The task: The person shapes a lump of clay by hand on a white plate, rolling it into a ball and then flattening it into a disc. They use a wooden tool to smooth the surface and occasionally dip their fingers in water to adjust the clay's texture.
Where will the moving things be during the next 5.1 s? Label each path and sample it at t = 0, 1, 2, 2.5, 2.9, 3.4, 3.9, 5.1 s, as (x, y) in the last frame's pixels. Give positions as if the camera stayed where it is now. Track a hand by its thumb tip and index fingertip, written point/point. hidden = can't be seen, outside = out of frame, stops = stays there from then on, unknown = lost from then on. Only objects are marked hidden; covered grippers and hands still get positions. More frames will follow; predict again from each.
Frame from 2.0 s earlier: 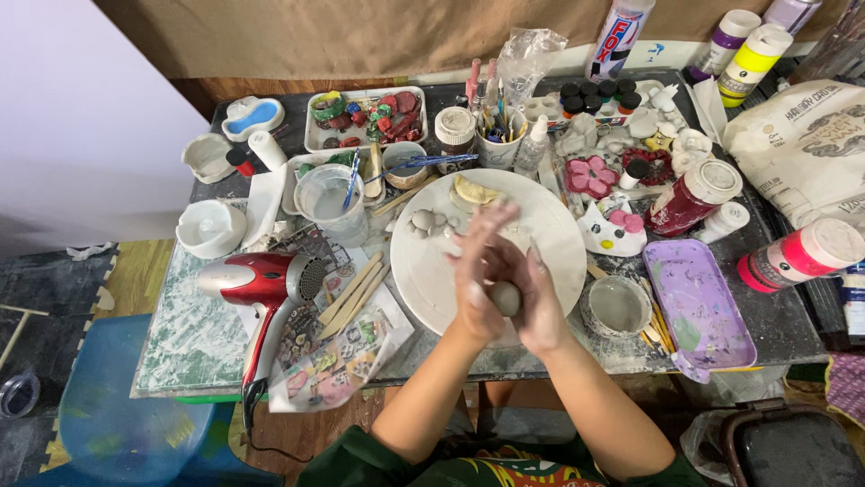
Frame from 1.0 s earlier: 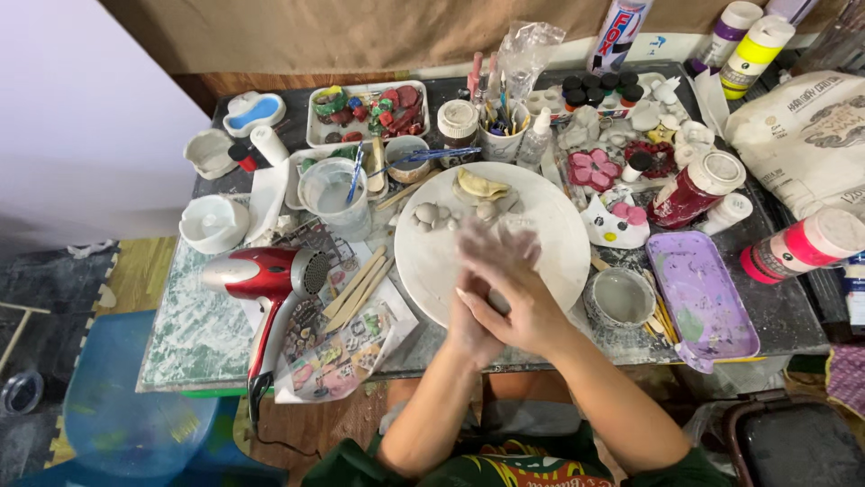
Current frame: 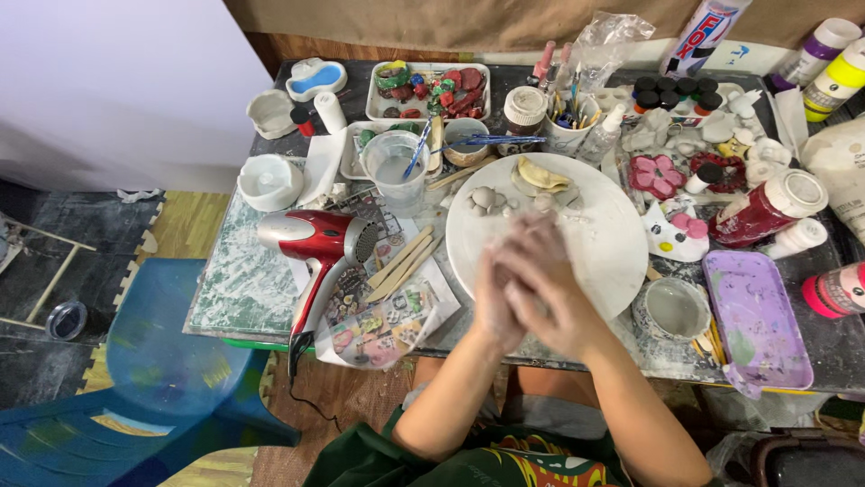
large grey clay lump: (539, 281) (528, 267) hidden hidden hidden hidden hidden hidden
left hand: (494, 244)/(540, 231) (408, 277)/(398, 259) (459, 239)/(438, 218) stops
right hand: (519, 283)/(507, 241) (515, 284)/(515, 235) (505, 255)/(523, 196) (491, 249)/(512, 187) (513, 241)/(528, 182) (502, 250)/(520, 188) (533, 242)/(539, 192) (514, 263)/(505, 224)

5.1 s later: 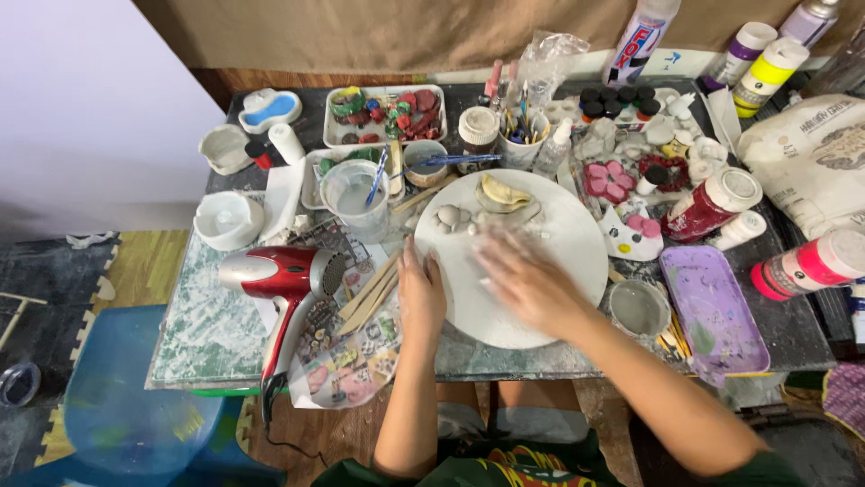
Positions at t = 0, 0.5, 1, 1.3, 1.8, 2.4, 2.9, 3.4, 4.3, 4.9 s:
left hand: (429, 252)/(405, 233) (428, 255)/(405, 235) (432, 251)/(409, 220) (426, 246)/(411, 222) (426, 246)/(411, 220) (414, 236)/(406, 215) (527, 254)/(528, 246) (520, 251)/(529, 250) (509, 335)/(513, 287) (386, 299)/(371, 286)
right hand: (485, 274)/(472, 235) (512, 265)/(502, 228) (506, 266)/(497, 225) (490, 282)/(474, 246) (502, 271)/(480, 234) (461, 261)/(436, 225) (455, 288)/(428, 242) (457, 285)/(432, 243) (541, 335)/(528, 285) (542, 324)/(521, 294)

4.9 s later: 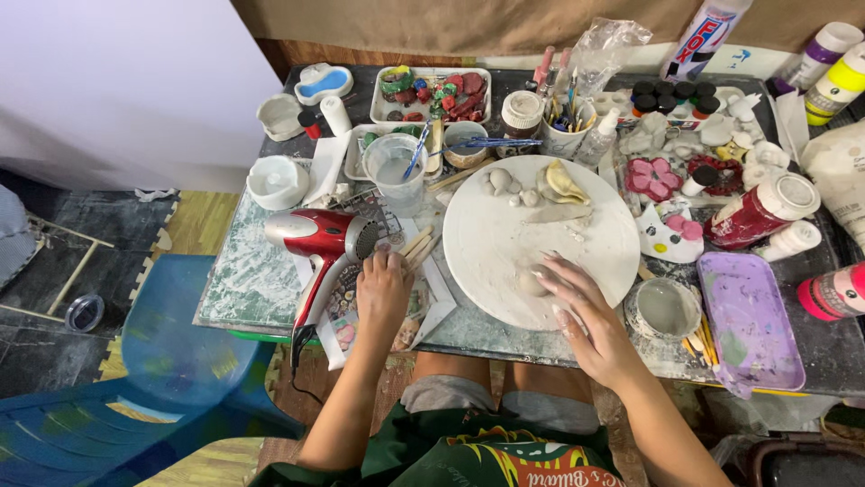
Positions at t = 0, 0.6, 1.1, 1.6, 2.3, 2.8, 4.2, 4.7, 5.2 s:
large grey clay lump: (534, 280) (536, 278) (536, 278) (536, 278) (535, 258) (526, 274) hidden hidden (538, 280)
pointed wooden sculpting tool: (412, 246) (460, 243) (544, 273) (556, 284) (567, 266) (575, 253) (575, 253) (575, 253) (561, 283)
left hand: (411, 275)/(398, 260) (450, 278)/(446, 266) (530, 266)/(527, 232) (525, 274)/(532, 256) (518, 271)/(530, 227) (458, 246)/(442, 210) (457, 254)/(445, 216) (455, 251)/(448, 209) (540, 300)/(540, 258)
right hand: (557, 310)/(540, 278) (527, 300)/(513, 279) (563, 312)/(564, 304) (588, 301)/(585, 284) (548, 268)/(550, 233) (525, 270)/(527, 230) (513, 274)/(515, 230) (517, 276)/(520, 230) (580, 286)/(567, 266)

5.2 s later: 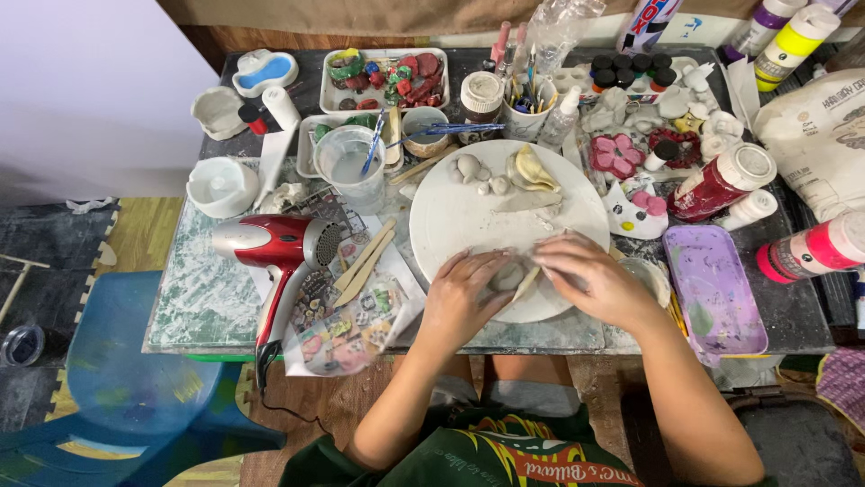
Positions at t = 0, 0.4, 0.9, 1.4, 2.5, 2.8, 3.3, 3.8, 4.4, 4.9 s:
large grey clay lump: (507, 277) (507, 280) (523, 274) (522, 271) (533, 261) (527, 270) (529, 263) (529, 265) (542, 272) (524, 255)
pointed wooden sculpting tool: (530, 277) (545, 230) (552, 209) stops
left hand: (511, 297)/(507, 255) (515, 303)/(506, 255) (536, 303)/(520, 248) (524, 268)/(543, 250) (521, 259)/(548, 247) (532, 255)/(556, 244) (522, 249)/(543, 232) (524, 256)/(554, 237) (532, 262)/(563, 244) (504, 240)/(538, 223)
right hand: (549, 278)/(534, 259) (564, 246)/(561, 230) (532, 281)/(520, 269) (527, 281)/(521, 261) (529, 277)/(520, 261) (525, 283)/(517, 267) (537, 270)/(521, 267) (536, 266)/(525, 267) (532, 287)/(526, 271) (556, 288)/(545, 270)

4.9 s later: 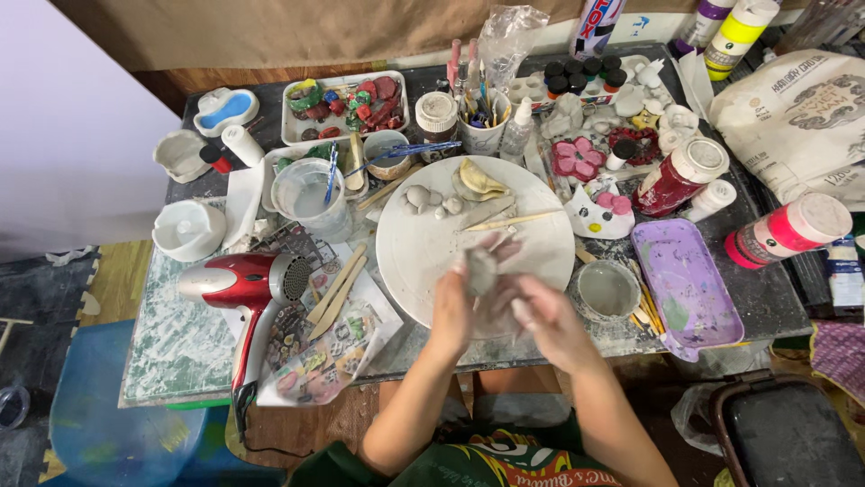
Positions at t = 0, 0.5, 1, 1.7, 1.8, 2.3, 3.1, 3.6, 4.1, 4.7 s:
left hand: (458, 258)/(494, 236) (450, 255)/(491, 236) (454, 259)/(500, 241) (447, 257)/(494, 247) (443, 257)/(481, 240) (447, 249)/(467, 240) (462, 249)/(502, 233) (458, 256)/(500, 234) (444, 248)/(483, 223) (449, 244)/(480, 232)
right hand: (518, 299)/(507, 282) (581, 313)/(590, 291) (481, 316)/(486, 270) (479, 318)/(471, 268) (477, 324)/(470, 277) (567, 308)/(577, 271) (518, 324)/(519, 281) (483, 312)/(479, 249) (474, 330)/(477, 272) (523, 339)/(516, 293)

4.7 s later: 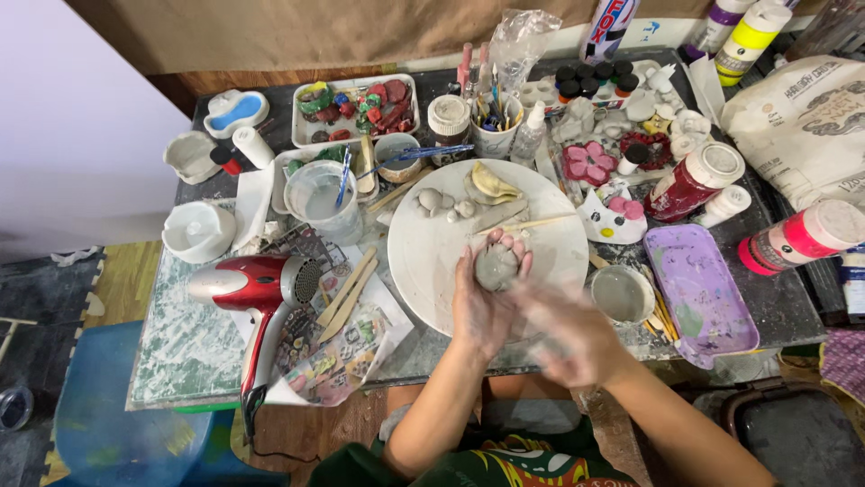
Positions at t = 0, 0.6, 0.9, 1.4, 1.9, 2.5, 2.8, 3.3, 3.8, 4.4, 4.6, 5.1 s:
left hand: (462, 248)/(493, 236) (467, 252)/(490, 236) (472, 259)/(509, 231) (461, 252)/(493, 226) (465, 243)/(498, 227) (452, 250)/(472, 244) (464, 249)/(491, 240) (464, 260)/(500, 241) (470, 267)/(502, 246) (449, 258)/(471, 251) (458, 253)/(484, 249) (478, 266)/(500, 248)
right hand: (538, 344)/(531, 298) (589, 306)/(600, 281) (500, 317)/(496, 269) (501, 335)/(494, 280) (514, 337)/(499, 294) (614, 303)/(624, 286) (598, 323)/(606, 300) (520, 345)/(509, 300) (519, 349)/(502, 307) (601, 307)/(612, 282) (573, 327)/(569, 289) (519, 341)/(518, 296)

